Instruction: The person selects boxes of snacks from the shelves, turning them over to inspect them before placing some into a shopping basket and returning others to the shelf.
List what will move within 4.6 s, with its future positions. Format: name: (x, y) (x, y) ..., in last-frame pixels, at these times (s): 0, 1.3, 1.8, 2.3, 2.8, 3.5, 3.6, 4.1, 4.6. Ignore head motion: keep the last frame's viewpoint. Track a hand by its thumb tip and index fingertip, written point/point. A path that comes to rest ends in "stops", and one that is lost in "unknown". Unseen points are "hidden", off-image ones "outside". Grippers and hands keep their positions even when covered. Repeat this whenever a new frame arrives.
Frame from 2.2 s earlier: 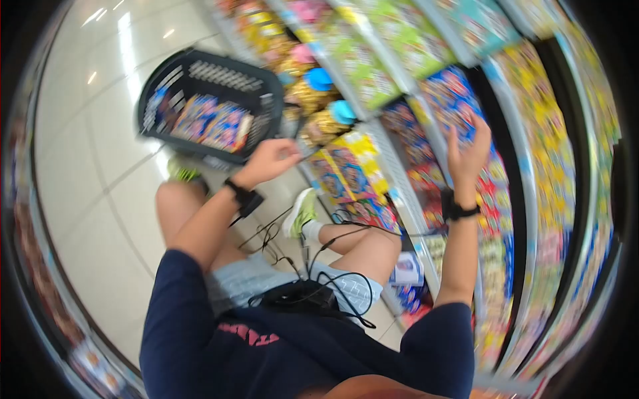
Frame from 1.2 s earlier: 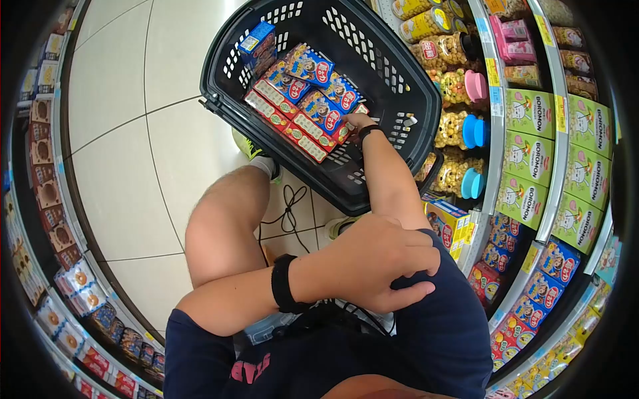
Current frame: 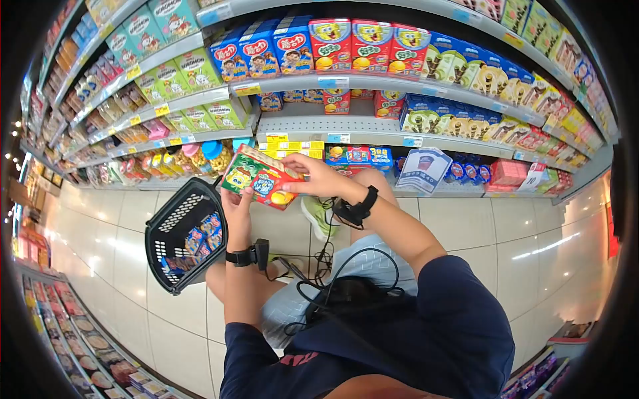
red SpongeBob snack box: (262, 178) (259, 190) (323, 138) (354, 120) (361, 111) (364, 94) stops
left hand: (248, 187)/(236, 173) (250, 218)/(249, 209) (211, 227)/(194, 215) (234, 209)/(229, 200) (233, 213)/(230, 203) (233, 219)/(231, 210) (235, 218)/(232, 210) (239, 215)/(236, 206) (247, 212)/(243, 202)
right hand: (284, 188)/(281, 163) (274, 167)/(268, 162) (336, 143)/(331, 123) (364, 119)/(358, 105) (368, 106)/(366, 90) (370, 93)/(376, 78) (370, 92)/(376, 77) (363, 93)/(366, 78) (364, 89)/(364, 73)

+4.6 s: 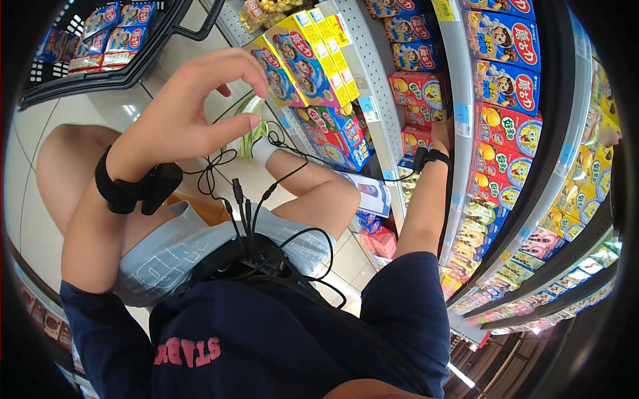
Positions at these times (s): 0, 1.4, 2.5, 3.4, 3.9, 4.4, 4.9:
red SpongeBob snack box: (423, 116) (432, 127) stops
red SpongeBob snack box: hidden hidden (117, 60) (112, 61) hidden outside (334, 172)
left hand: (247, 121)/(259, 95) (243, 134)/(247, 115) unknown
right hand: (434, 121)/(450, 116) (396, 117)/(406, 100) (107, 65)/(114, 56) (112, 61)/(113, 45) unknown

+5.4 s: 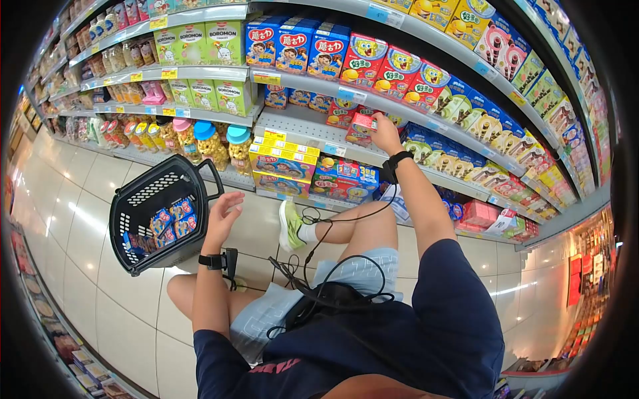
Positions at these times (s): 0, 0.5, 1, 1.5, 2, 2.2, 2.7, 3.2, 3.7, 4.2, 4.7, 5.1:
blue chocolate biscuit box: (136, 242) (136, 242) (136, 242) (136, 242) (136, 242) (136, 242) (136, 242) (136, 242) (136, 242) (136, 242) (136, 229) (157, 214)
left hand: (241, 208)/(239, 195) (237, 209)/(236, 196) (241, 205)/(241, 193) (238, 204)/(237, 191) (244, 205)/(243, 191) (242, 209)/(240, 195) (240, 208)/(239, 195) (237, 207)/(235, 193) (192, 202)/(192, 197) (125, 215)/(126, 215) (118, 214)/(120, 213) (128, 212)/(130, 213)
right hand: (370, 130)/(372, 116) (377, 116)/(378, 103) (365, 119)/(370, 105) (361, 116)/(368, 101) (387, 122)/(394, 108) (392, 125)/(393, 115) (394, 118)/(395, 118) (373, 122)/(388, 117) (191, 161)/(192, 160) (138, 224)/(146, 218) (134, 241)/(131, 219) (149, 215)/(157, 203)

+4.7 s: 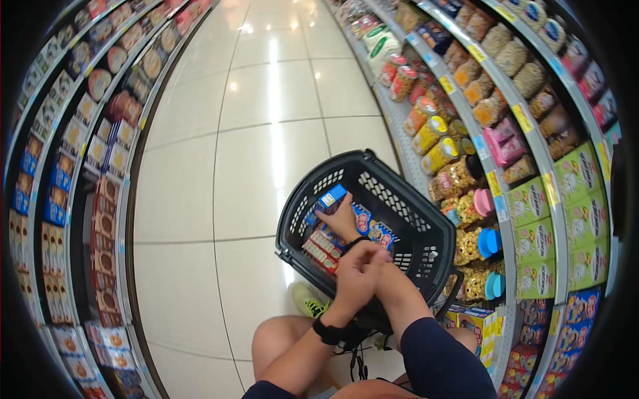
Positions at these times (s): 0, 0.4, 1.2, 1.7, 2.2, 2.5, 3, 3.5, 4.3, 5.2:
blue chocolate biscuit box: (332, 200) (363, 217) (355, 223) (351, 217) (346, 221) (357, 216) (504, 329) (522, 339) (523, 337) (521, 322)
left hand: (383, 251)/(386, 253) (397, 272)/(395, 272) (426, 287)/(422, 281) (425, 287)/(420, 281) (431, 290)/(426, 283) (445, 297)/(445, 289) (465, 311)/(463, 311) (442, 328)/(438, 328) (457, 319)/(455, 320) (425, 329)/(423, 317)
right hand: (319, 211)/(343, 191) (363, 215)/(378, 212) (373, 212)/(358, 228) (356, 219)/(364, 220) (347, 222)/(364, 217) (358, 223)/(373, 209) (502, 343)/(529, 325) (519, 345)/(537, 344) (524, 340)/(536, 340) (513, 327)/(517, 326)

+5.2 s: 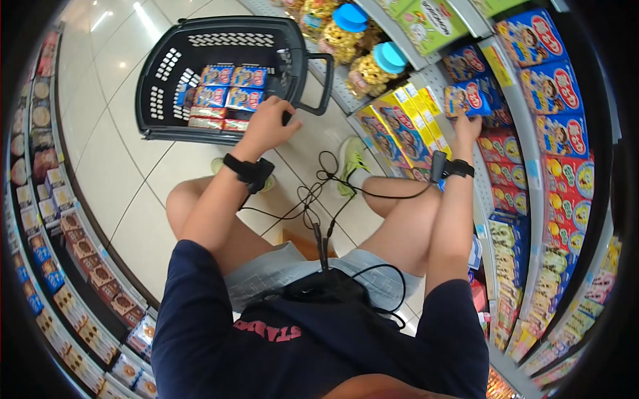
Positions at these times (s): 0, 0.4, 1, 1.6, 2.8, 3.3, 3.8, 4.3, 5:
blue chocolate biscuit box: (468, 99) (476, 102) (476, 102) (483, 109) (482, 106) (488, 123) (487, 119) (491, 121) (491, 121)
right hand: (457, 105)/(465, 104) (465, 110)/(476, 111) (466, 110)/(479, 111) (475, 117)/(486, 117) (472, 115)/(485, 113) (479, 132)/(486, 135) (481, 127)/(473, 129) (479, 123)/(474, 120) (472, 111)/(471, 110)

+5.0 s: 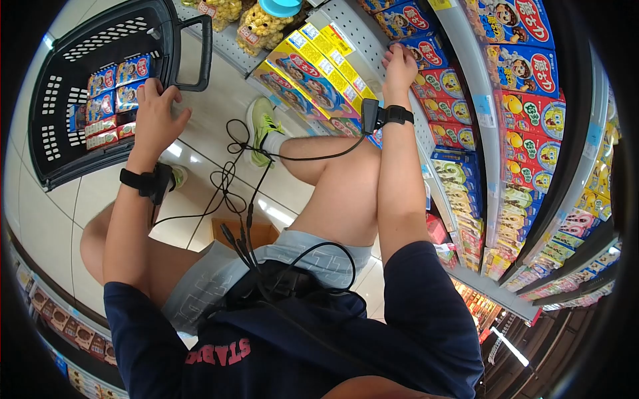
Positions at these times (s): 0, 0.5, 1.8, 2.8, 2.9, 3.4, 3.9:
left hand: (183, 110)/(175, 99) (181, 111)/(172, 99) (192, 106)/(185, 95) (193, 106)/(185, 93) (192, 107)/(184, 95) (181, 131)/(172, 114) (108, 144)/(106, 151)
right hand: (395, 45)/(394, 43) (399, 13)/(441, 19) (394, 44)/(395, 51) (395, 43)/(395, 49) (393, 37)/(393, 43) (161, 34)/(168, 26) (120, 82)/(141, 84)

